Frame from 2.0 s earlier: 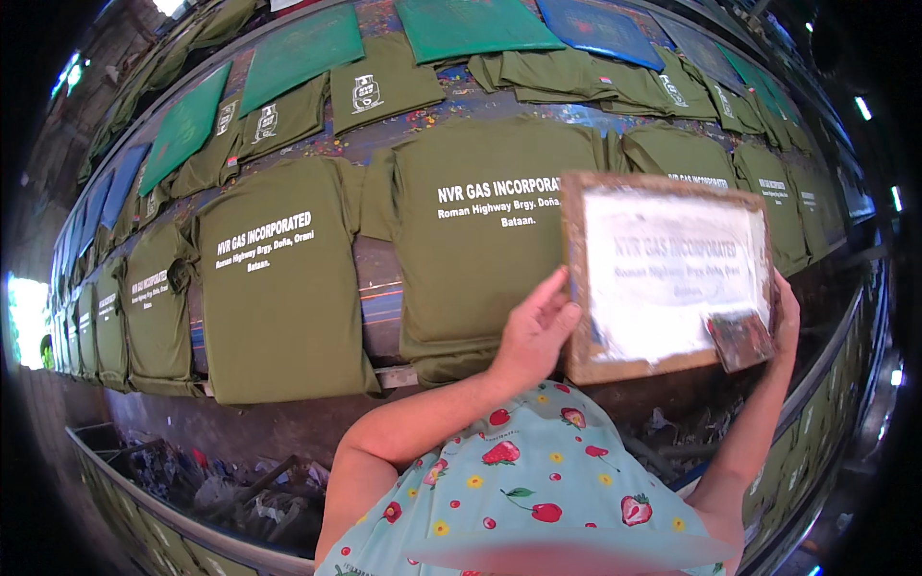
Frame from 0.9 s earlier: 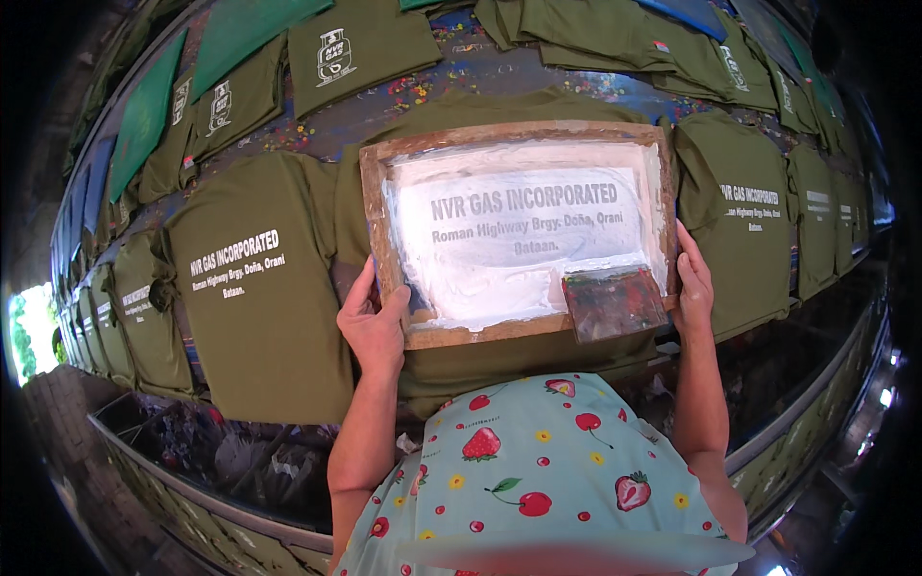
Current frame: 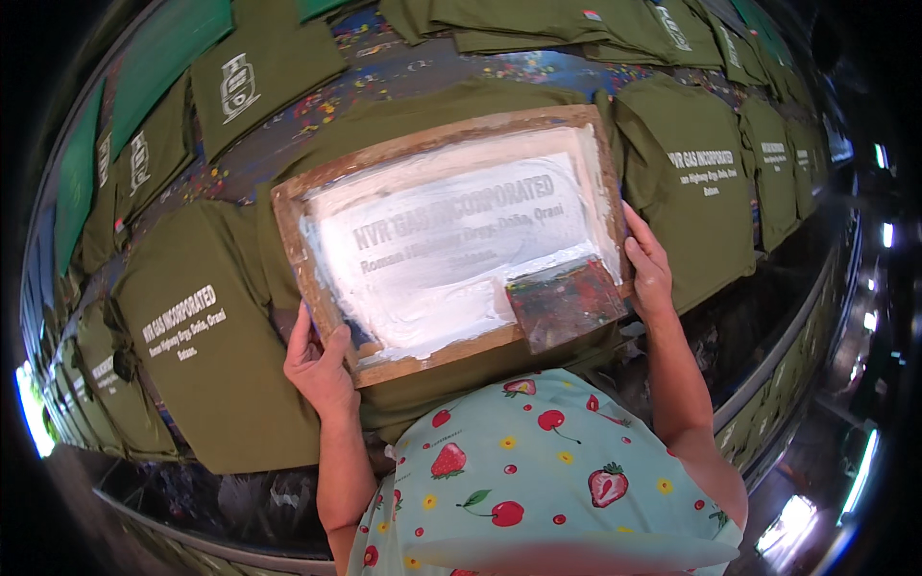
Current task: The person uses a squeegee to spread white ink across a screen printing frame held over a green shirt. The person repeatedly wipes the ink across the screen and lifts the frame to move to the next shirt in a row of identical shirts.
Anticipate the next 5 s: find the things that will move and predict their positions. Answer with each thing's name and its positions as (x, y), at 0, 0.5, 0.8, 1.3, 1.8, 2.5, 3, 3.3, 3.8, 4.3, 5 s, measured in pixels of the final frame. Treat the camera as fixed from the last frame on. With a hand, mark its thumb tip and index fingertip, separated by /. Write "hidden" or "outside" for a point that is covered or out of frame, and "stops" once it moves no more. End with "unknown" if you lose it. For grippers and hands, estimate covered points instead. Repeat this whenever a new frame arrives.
left hand: (343, 330)/(309, 299) (334, 329)/(302, 298) (332, 331)/(300, 299) (344, 324)/(308, 293) (335, 325)/(304, 296) (335, 327)/(304, 296) (334, 327)/(301, 295) (335, 327)/(302, 296) (337, 324)/(303, 298) (323, 321)/(293, 296) (318, 325)/(286, 300)

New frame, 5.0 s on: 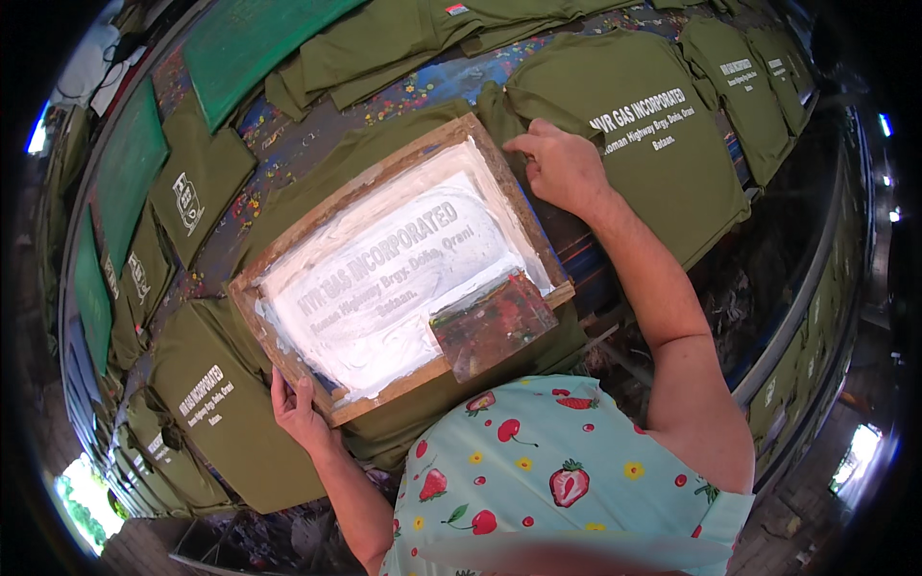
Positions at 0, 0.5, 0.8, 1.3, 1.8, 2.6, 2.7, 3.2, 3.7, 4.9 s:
paint-stained flat squeegee: (494, 324) (494, 324) (494, 324) (494, 324) (494, 324) (403, 314) (365, 296) (329, 298) (407, 302) (465, 280)
left hand: (304, 379)/(278, 362) (304, 377)/(279, 361) (305, 378)/(280, 360) (307, 377)/(282, 360) (309, 375)/(284, 358) (319, 358)/(291, 340) (319, 355)/(292, 338) (322, 357)/(294, 340) (319, 361)/(292, 344) (309, 376)/(284, 363)
right hand: (521, 158)/(517, 152) (518, 153)/(526, 153) (524, 149)/(531, 147) (528, 146)/(533, 143) (541, 211)/(540, 202) (430, 316)/(397, 317) (387, 300)/(360, 299) (356, 299)/(319, 308) (436, 298)/(398, 299) (499, 290)/(462, 286)

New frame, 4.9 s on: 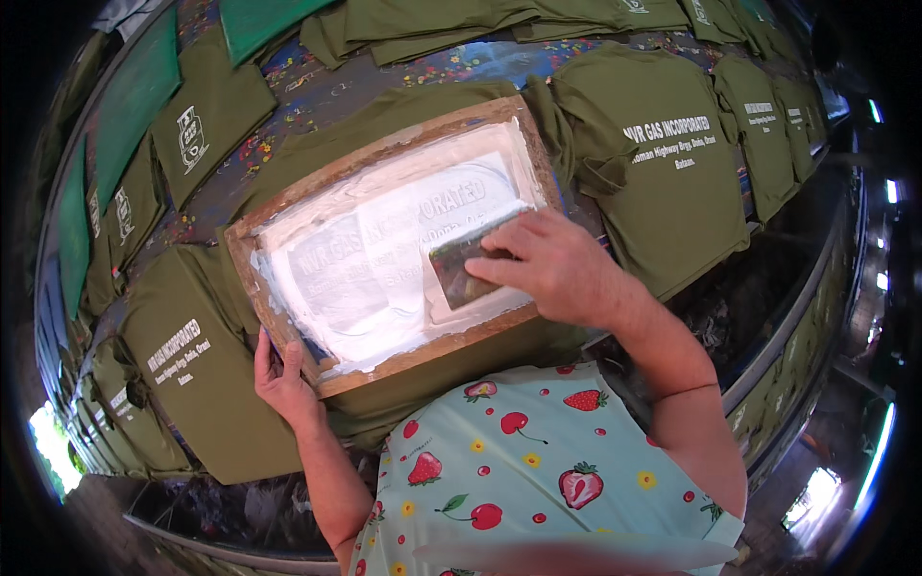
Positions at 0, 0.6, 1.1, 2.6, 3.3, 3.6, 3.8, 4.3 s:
paint-stained flat squeegee: (483, 261) (354, 238) (380, 325) (495, 255) (306, 238) (364, 321) (371, 308) (297, 273)
left hand: (294, 342)/(268, 325) (297, 324)/(277, 306) (305, 322)/(284, 305) (279, 341)/(269, 323) (289, 328)/(279, 311) stops
right hand: (519, 275)/(484, 266) (386, 232)/(345, 238) (406, 342)/(365, 340) (533, 265)/(507, 258) (339, 235)/(307, 236) (387, 335)/(354, 334) (404, 305)/(366, 309) (324, 254)/(297, 266)

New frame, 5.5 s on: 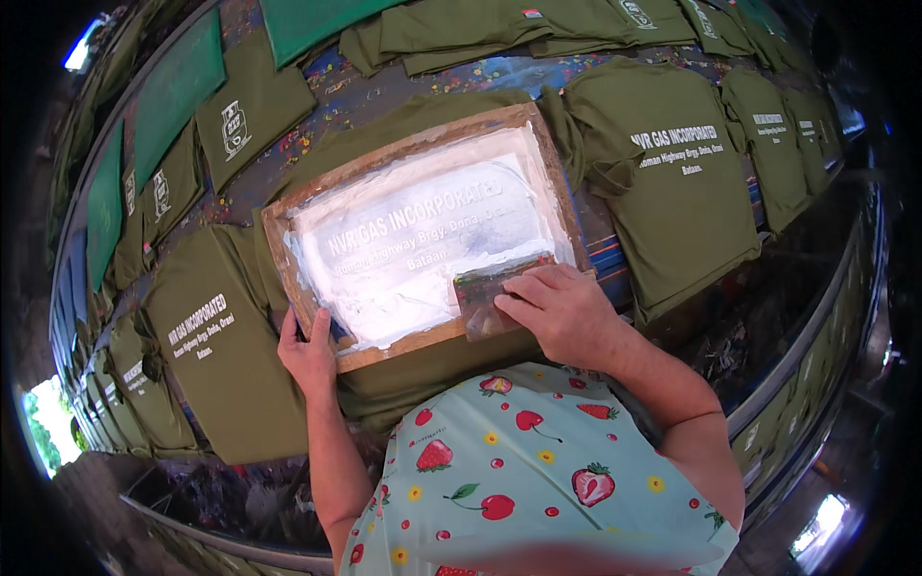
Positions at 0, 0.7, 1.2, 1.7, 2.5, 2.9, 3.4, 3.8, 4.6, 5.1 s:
wooden screen printing frame: (424, 236) (419, 236) (433, 240) (682, 353) (730, 306) (734, 305) (747, 298) (747, 285) (767, 267) (756, 275)
paint-stained flat squeegee: (507, 298) (515, 300) (544, 311) (732, 400) (769, 345) (769, 343) (781, 339) (784, 321) (794, 303) (787, 314)
left hand: (322, 310)/(305, 297) (322, 316)/(298, 300) (328, 329)/(292, 308) (561, 399)/(562, 349) (666, 279)/(656, 246) (662, 186)/(629, 138) (635, 177)/(588, 133) (666, 171)/(632, 123) (633, 140)/(593, 106) (690, 257)/(684, 230)
right hand: (527, 318)/(509, 299) (577, 240)/(582, 201) (629, 227)/(613, 200) (795, 331)/(781, 311) (810, 300)/(796, 284) (808, 303)/(796, 287) (820, 297)/(807, 281) (819, 278)/(807, 264) (826, 265)/(813, 251) (820, 274)/(807, 260)

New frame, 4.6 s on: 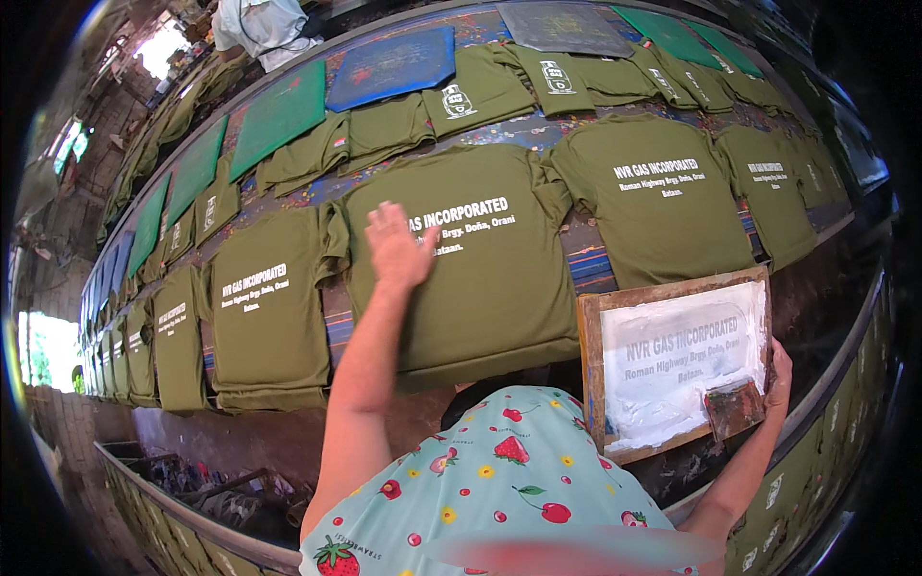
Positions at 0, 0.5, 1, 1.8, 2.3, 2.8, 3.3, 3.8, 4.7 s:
wooden screen printing frame: (680, 363) (659, 373) (673, 347) (448, 243) stops
paint-stained flat squeegee: (733, 409) (715, 425) (725, 429) (518, 287) stops
left hand: (434, 229)/(390, 204) (428, 333)/(430, 307) (546, 409)/(541, 324) (360, 291)/(343, 271) (364, 295)/(348, 274) (365, 299)/(348, 279) (359, 301)/(344, 281) (355, 299)/(341, 279) (363, 298)/(347, 276)
right hand: (779, 348)/(764, 333) (759, 364)/(745, 347) (802, 360)/(787, 344) (590, 229)/(581, 219) (592, 245)/(586, 228) stops

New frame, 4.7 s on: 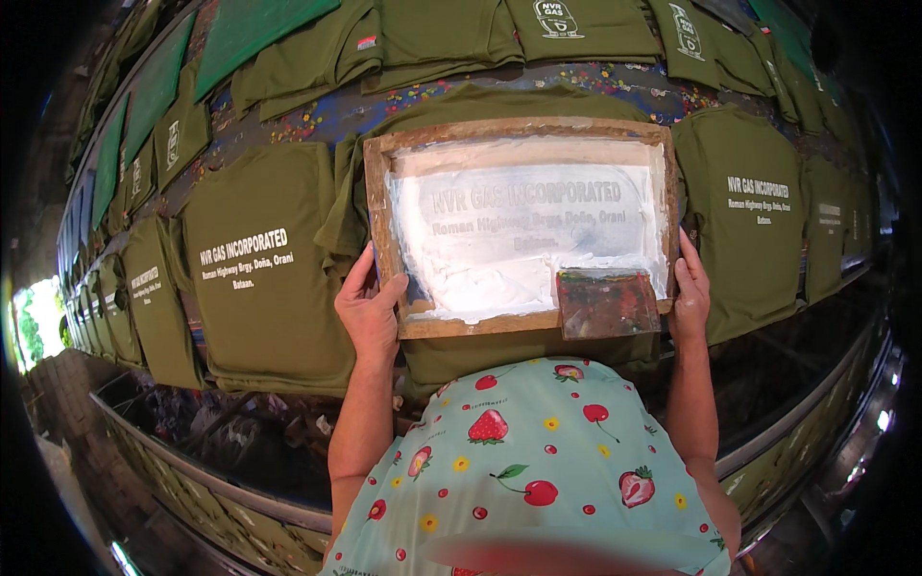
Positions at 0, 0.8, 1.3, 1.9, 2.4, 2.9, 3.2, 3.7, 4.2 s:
paint-stained flat squeegee: (608, 304) (603, 305) (603, 305) (597, 278) (527, 279) (479, 204) (460, 166) (471, 281) (559, 176)
right hand: (678, 259)/(675, 229) (666, 260)/(664, 229) (677, 262)/(682, 234) (633, 300)/(614, 279) (568, 284)/(538, 272) (518, 205)/(488, 191) (505, 168)/(471, 154) (507, 294)/(474, 284) (600, 187)/(568, 172)

